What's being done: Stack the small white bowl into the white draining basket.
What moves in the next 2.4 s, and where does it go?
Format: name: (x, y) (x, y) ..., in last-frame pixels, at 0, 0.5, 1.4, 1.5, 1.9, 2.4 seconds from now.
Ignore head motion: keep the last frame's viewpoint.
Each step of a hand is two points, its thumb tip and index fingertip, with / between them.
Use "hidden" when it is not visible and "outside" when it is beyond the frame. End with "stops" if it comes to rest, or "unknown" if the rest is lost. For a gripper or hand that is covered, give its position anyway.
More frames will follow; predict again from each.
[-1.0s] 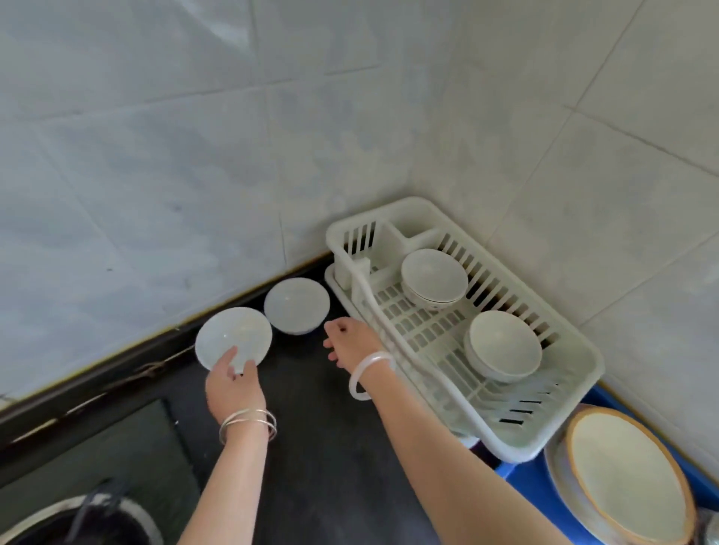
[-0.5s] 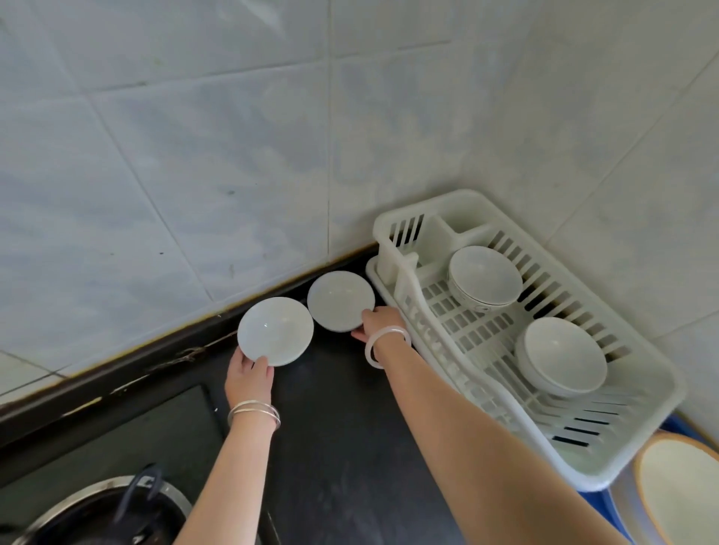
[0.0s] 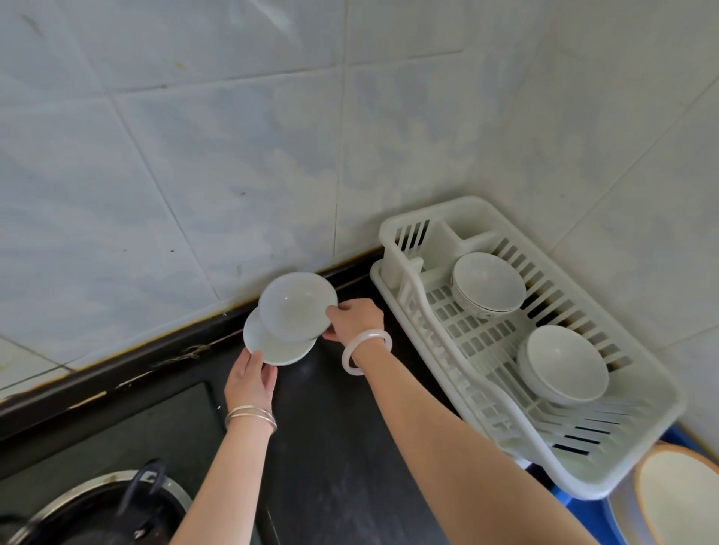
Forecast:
small white bowl: (277, 339) (279, 339) (485, 313) (502, 324) (492, 344) (485, 350)
small white bowl: (298, 306) (281, 326) (492, 298) (511, 310) (502, 331) (493, 340)
left hand: (260, 351)/(255, 342) (261, 340)/(252, 331) (450, 291)/(448, 287) (471, 300)/(467, 297) (466, 312)/(463, 307) (458, 320)/(461, 318)
right hand: (330, 312)/(325, 318) (312, 323)/(314, 315) (518, 319)/(517, 304) (533, 334)/(533, 321) (511, 360)/(520, 355) (505, 370)/(509, 375)

